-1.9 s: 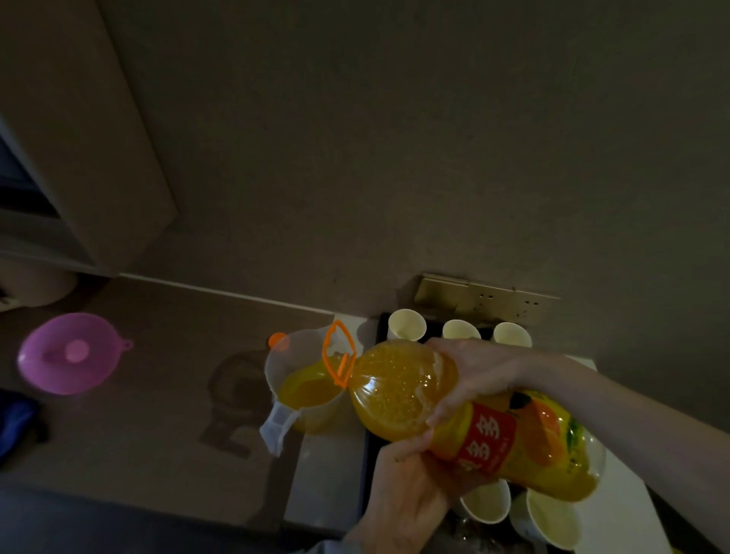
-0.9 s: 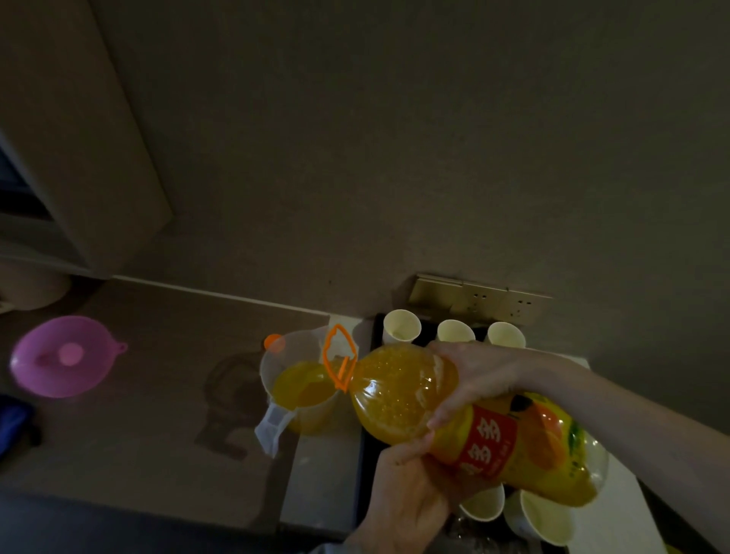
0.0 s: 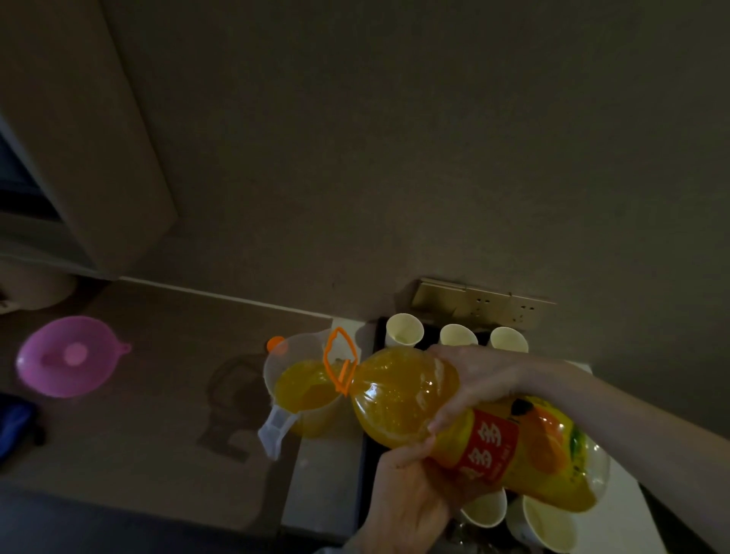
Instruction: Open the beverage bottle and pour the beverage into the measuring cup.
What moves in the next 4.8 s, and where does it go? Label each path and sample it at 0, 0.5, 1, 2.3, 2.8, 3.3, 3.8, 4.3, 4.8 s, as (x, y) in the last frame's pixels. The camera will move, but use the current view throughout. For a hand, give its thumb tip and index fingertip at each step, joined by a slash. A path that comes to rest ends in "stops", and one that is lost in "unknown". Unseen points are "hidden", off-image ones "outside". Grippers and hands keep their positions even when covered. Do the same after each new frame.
large orange juice bottle: (470, 430) (470, 426) (470, 424) (470, 411) (472, 409) (473, 414) (464, 413) (444, 358) (395, 236)
left hand: (453, 441)/(462, 408) (455, 443)/(463, 405) (458, 436)/(465, 403) (457, 427)/(466, 395) (457, 421)/(466, 392) (458, 425)/(464, 391) (451, 425)/(462, 393) (435, 364)/(438, 327) (387, 255)/(392, 209)
right hand: (427, 424)/(408, 359) (429, 425)/(412, 359) (428, 418)/(413, 352) (431, 408)/(413, 352) (432, 405)/(414, 349) (432, 410)/(414, 355) (422, 408)/(409, 349) (415, 352)/(398, 286) (393, 253)/(417, 185)

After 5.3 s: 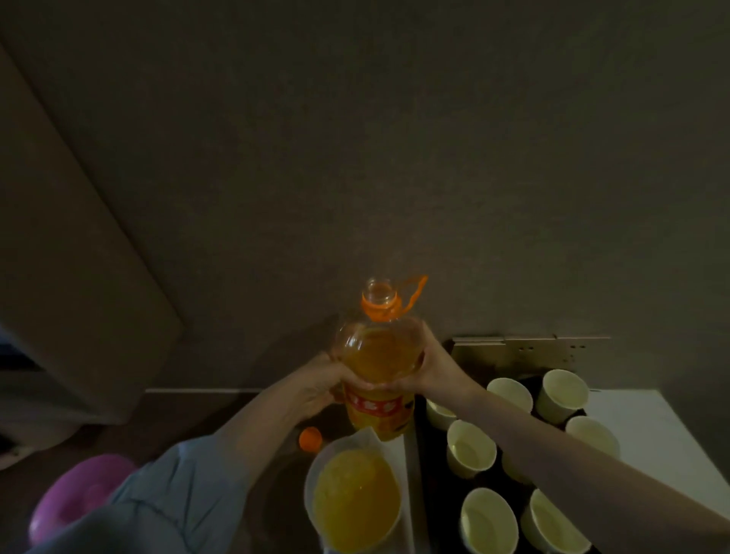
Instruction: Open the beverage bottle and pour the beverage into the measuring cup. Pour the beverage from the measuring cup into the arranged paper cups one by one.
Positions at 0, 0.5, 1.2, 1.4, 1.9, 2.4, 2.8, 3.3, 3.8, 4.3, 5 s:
large orange juice bottle: (379, 366) (373, 381) (370, 380) (371, 381) (372, 384) (372, 387) (370, 387) (374, 388) (372, 378) stops
orange bottle cap: (310, 439) (310, 439) (333, 384) (341, 364) (367, 299) (374, 314) stops
left hand: (375, 392)/(377, 358) (363, 408)/(365, 373) (322, 431)/(326, 412) (316, 414)/(319, 398) (379, 308)/(364, 294) (382, 316)/(380, 293) (376, 319)/(388, 301) (383, 319)/(373, 297) (275, 471)/(295, 480) (299, 483)/(325, 498) (292, 472)/(322, 480)
right hand: (378, 392)/(394, 323) (367, 406)/(385, 339) (360, 356)/(365, 318) (361, 353)/(363, 323) (355, 352)/(366, 320) (354, 350)/(364, 315) (358, 348)/(373, 313) (360, 346)/(370, 315) (408, 416)/(414, 392) (408, 499)/(400, 492) (388, 537)/outside

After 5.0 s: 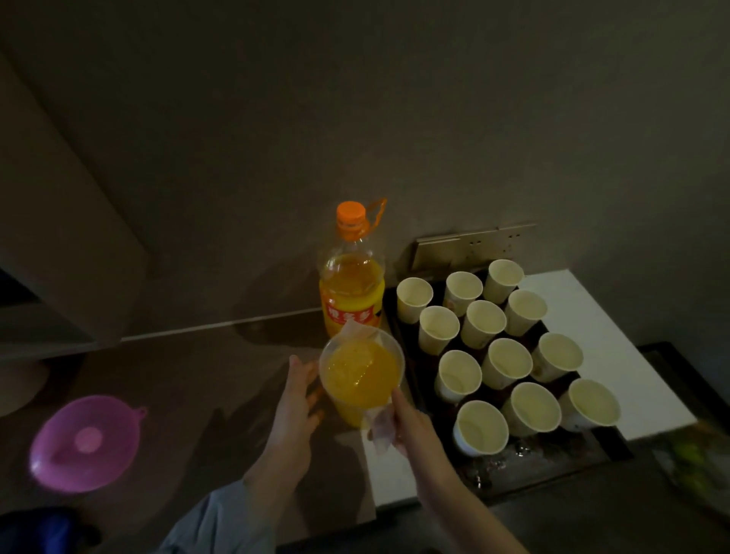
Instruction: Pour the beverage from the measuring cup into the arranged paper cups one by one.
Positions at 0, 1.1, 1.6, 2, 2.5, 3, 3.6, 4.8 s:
clear plastic measuring cup: (362, 372) (374, 371) (455, 294) (580, 278) (628, 286) (620, 308) (649, 289) (650, 266)
white paper cup: (480, 428) (480, 428) (480, 428) (480, 428) (480, 428) (477, 428) (547, 324) (560, 305)
left hand: (301, 355)/(326, 360) (318, 347)/(353, 350) unknown
right hand: (391, 385)/(367, 422) (413, 364)/(401, 383) (529, 276)/(514, 299) (658, 247)/(663, 275) (699, 248)/(725, 267) (701, 271)/(728, 289) outside outside/(696, 240)

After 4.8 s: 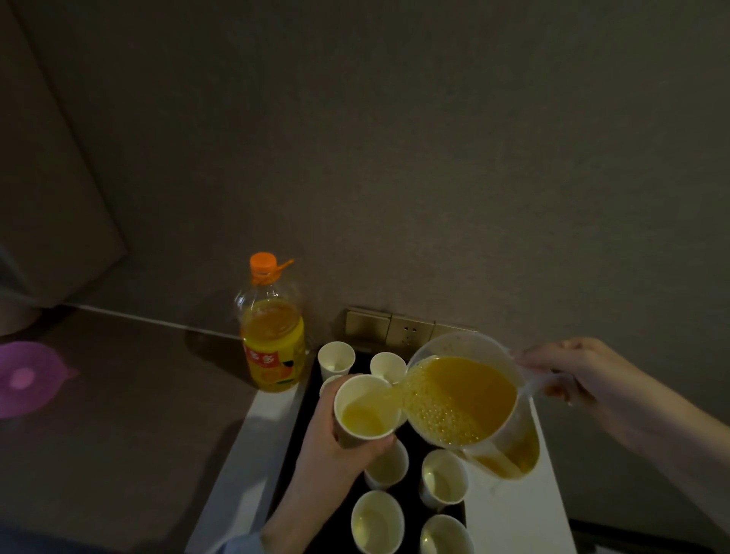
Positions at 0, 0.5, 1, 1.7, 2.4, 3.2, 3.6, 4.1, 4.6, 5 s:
clear plastic measuring cup: (468, 402) (469, 405) (473, 409) (478, 412) (473, 413) (470, 422) (468, 420) (451, 397) (426, 396) (433, 404)
white paper cup: (367, 408) (367, 413) (372, 416) (374, 419) (371, 420) (369, 427) (366, 427) (337, 434) (313, 498) (319, 519)
left hand: (396, 442)/(370, 378) (395, 447)/(370, 384) (400, 449)/(374, 385) (402, 454)/(375, 386) (399, 452)/(370, 387) (397, 456)/(368, 394) (395, 456)/(366, 394) (369, 466)/(336, 401) (335, 527)/(307, 477) (338, 552)/(309, 500)
right hand: (513, 365)/(511, 391) (508, 364)/(516, 391) (510, 365)/(517, 393) (507, 361)/(521, 394) (503, 364)/(501, 390) (504, 377)/(509, 405) (497, 376)/(516, 407) (519, 375)/(539, 401) (490, 379)/(507, 409) (499, 391)/(501, 410)

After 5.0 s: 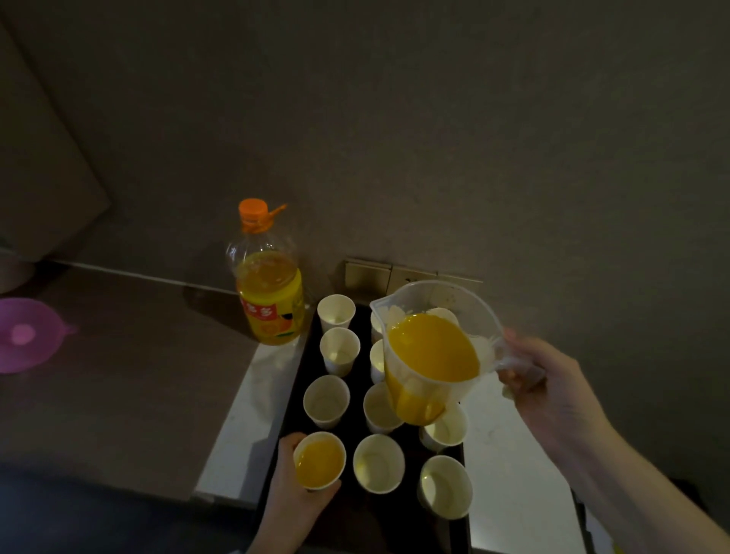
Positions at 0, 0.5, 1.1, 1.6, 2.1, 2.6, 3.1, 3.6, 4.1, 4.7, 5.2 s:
clear plastic measuring cup: (435, 350) (433, 343) (431, 333) (478, 329) (524, 328) (516, 333) (506, 327) (497, 324) (490, 324) (488, 324) (486, 333)
white paper cup: (318, 460) (339, 459) stops
white paper cup: (326, 400) (326, 400) (340, 396) (373, 339) (412, 335) (408, 341) (395, 342) (385, 342) (377, 343) (378, 343) (373, 347)
left hand: (341, 489)/(312, 444) (286, 430)/(283, 388) (352, 423)/(341, 376) (382, 384)/(353, 308) (425, 378)/(390, 288) (429, 376)/(381, 285) (416, 374)/(368, 290) (414, 374)/(362, 291) (404, 374)/(358, 300) (408, 373)/(355, 294) (401, 378)/(361, 311)
right hand: (504, 334)/(506, 355) (504, 326)/(516, 359) (495, 316)/(504, 346) (533, 297)/(544, 322) (549, 265)/(581, 296) (527, 265)/(579, 297) (507, 259)/(543, 279) (490, 258)/(518, 273) (483, 257)/(506, 274) (490, 261)/(515, 276) (485, 267)/(509, 284)

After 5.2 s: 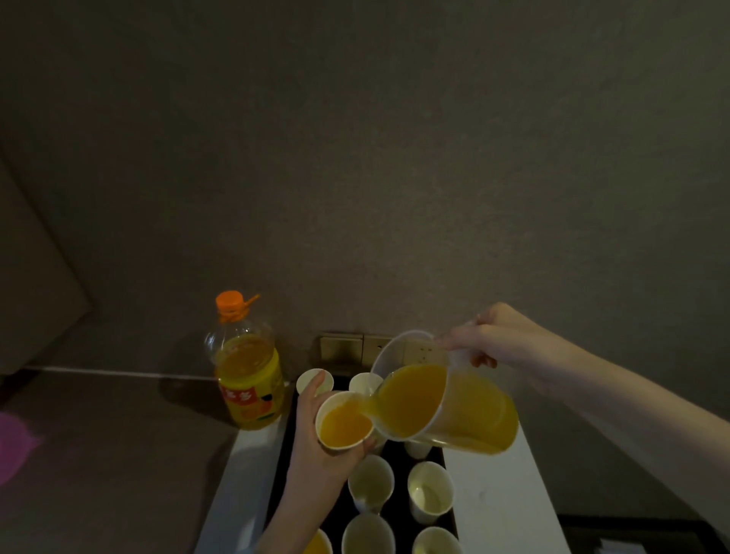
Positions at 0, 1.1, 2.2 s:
clear plastic measuring cup: (438, 395) (419, 400) (389, 391)
white paper cup: (344, 421) (306, 465) (297, 472)
left hand: (376, 448)/(333, 386) (331, 486)/(303, 416) (371, 438)/(367, 404)
right hand: (430, 337)/(450, 349) (472, 381)/(486, 414) (409, 350)/(427, 367)

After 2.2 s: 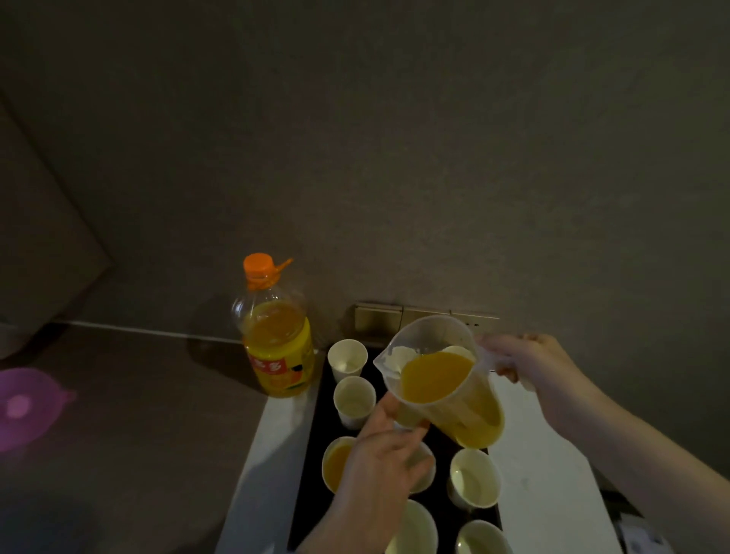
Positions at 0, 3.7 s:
left hand: (423, 433)/(417, 391) (400, 419)/(410, 401)
right hand: (471, 334)/(490, 354) (422, 324)/(439, 344)

